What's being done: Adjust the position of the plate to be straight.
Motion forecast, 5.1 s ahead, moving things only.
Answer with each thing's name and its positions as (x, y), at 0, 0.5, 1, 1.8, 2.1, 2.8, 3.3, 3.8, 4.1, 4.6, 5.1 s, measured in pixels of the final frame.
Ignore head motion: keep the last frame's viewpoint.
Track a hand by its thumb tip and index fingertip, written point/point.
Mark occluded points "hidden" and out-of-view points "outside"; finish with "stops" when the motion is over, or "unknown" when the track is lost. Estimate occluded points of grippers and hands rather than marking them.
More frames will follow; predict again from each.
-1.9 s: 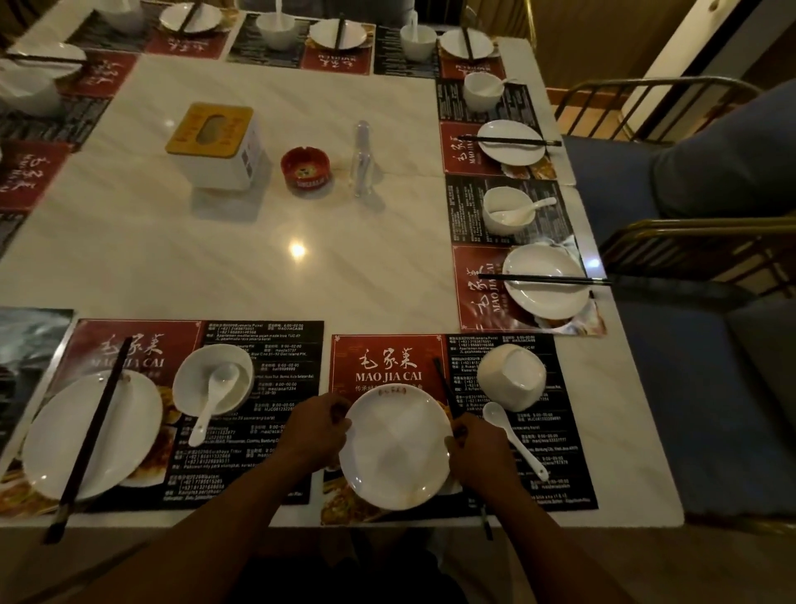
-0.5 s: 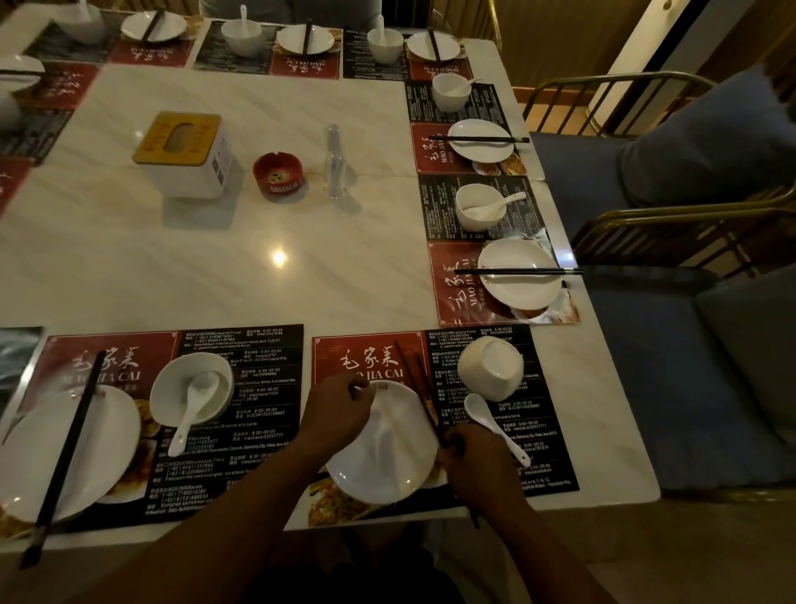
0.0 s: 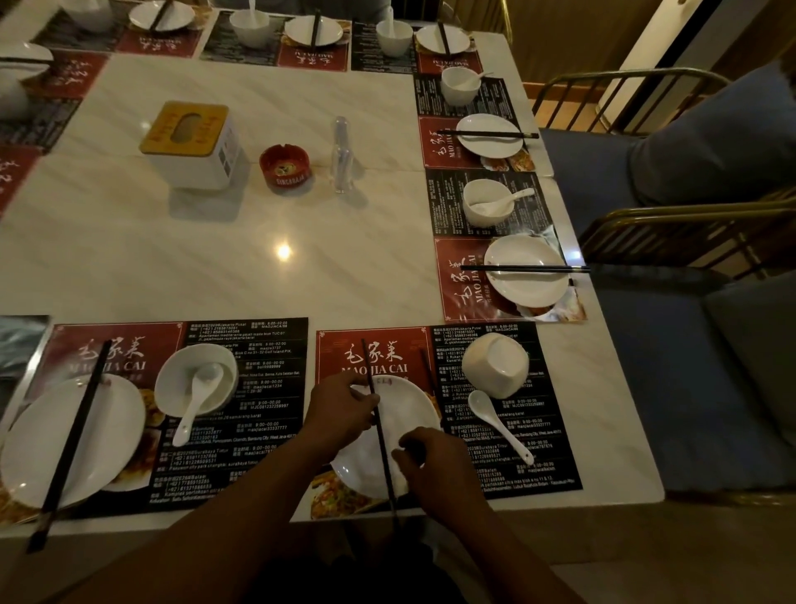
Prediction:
black chopstick: (442, 423) (449, 435) (446, 433) (387, 434) stops
left hand: (375, 397)/(372, 380) (373, 398)/(373, 392) (372, 397)/(369, 387) (346, 394)/(340, 383) (343, 405)/(339, 394) (337, 411)/(333, 398) (339, 411)/(334, 398) (334, 423)/(335, 408) (334, 419)/(336, 403) (333, 419)/(336, 402) (367, 370)/(372, 361)
right hand: (396, 449)/(399, 438) (447, 451)/(450, 453) (444, 440)/(447, 431) (380, 446)/(397, 438) (374, 451)/(389, 436) (379, 451)/(393, 432) (377, 448)/(393, 432) (436, 433)/(438, 421) (435, 436)/(437, 423) (436, 437)/(439, 423) (513, 400)/(515, 390)

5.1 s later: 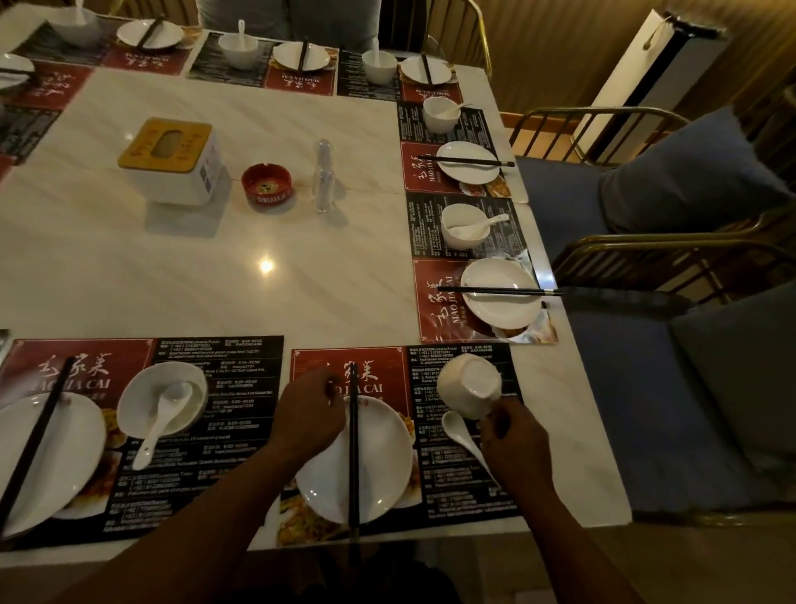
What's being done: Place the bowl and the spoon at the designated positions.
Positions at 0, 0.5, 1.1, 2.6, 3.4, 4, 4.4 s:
small white bowl: (469, 385) (473, 383) (486, 360) (482, 362) (482, 362) (481, 362) (469, 383)
white ceramic soup spoon: (468, 442) (468, 442) (468, 442) (455, 447) (466, 383) (444, 410) (444, 410)
left hand: (341, 391)/(346, 381) (428, 386)/(430, 362) (452, 352)/(451, 336) (419, 380)/(425, 352) (427, 380)/(425, 354) (456, 363)/(450, 351) (448, 387)/(452, 377)
right hand: (485, 422)/(488, 411) (467, 400)/(475, 351) (501, 343)/(486, 331) (478, 477)/(493, 474) (488, 386)/(498, 393) (510, 352)/(502, 342) (503, 378)/(493, 362)

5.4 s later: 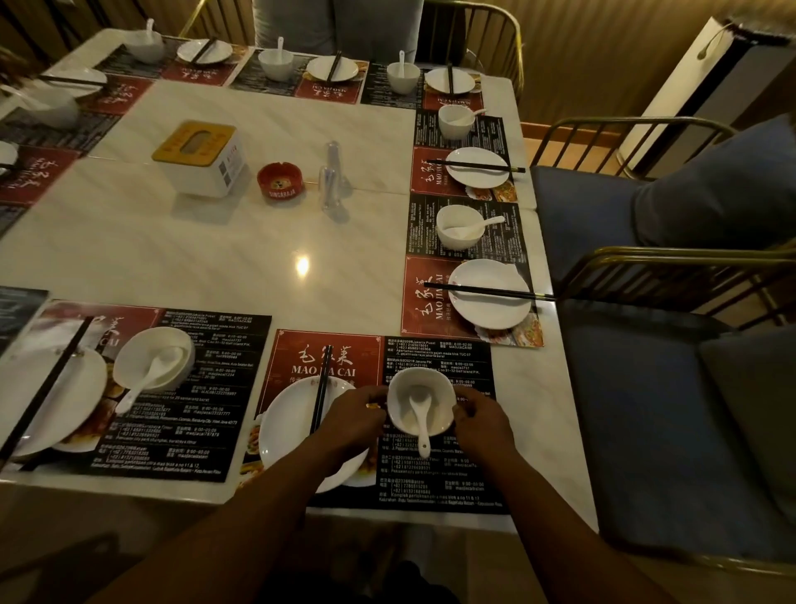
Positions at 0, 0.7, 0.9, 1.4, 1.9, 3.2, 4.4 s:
left hand: (385, 415)/(402, 391) (276, 424)/(265, 408) (272, 430)/(266, 409) (268, 434)/(265, 406) (268, 434)/(265, 406) (269, 451)/(266, 398) (277, 411)/(283, 382)
right hand: (456, 405)/(451, 387) (462, 463)/(464, 428) (458, 468)/(464, 428) (454, 472)/(459, 432) (455, 469)/(460, 431) (448, 475)/(459, 429) (446, 411)/(448, 392)

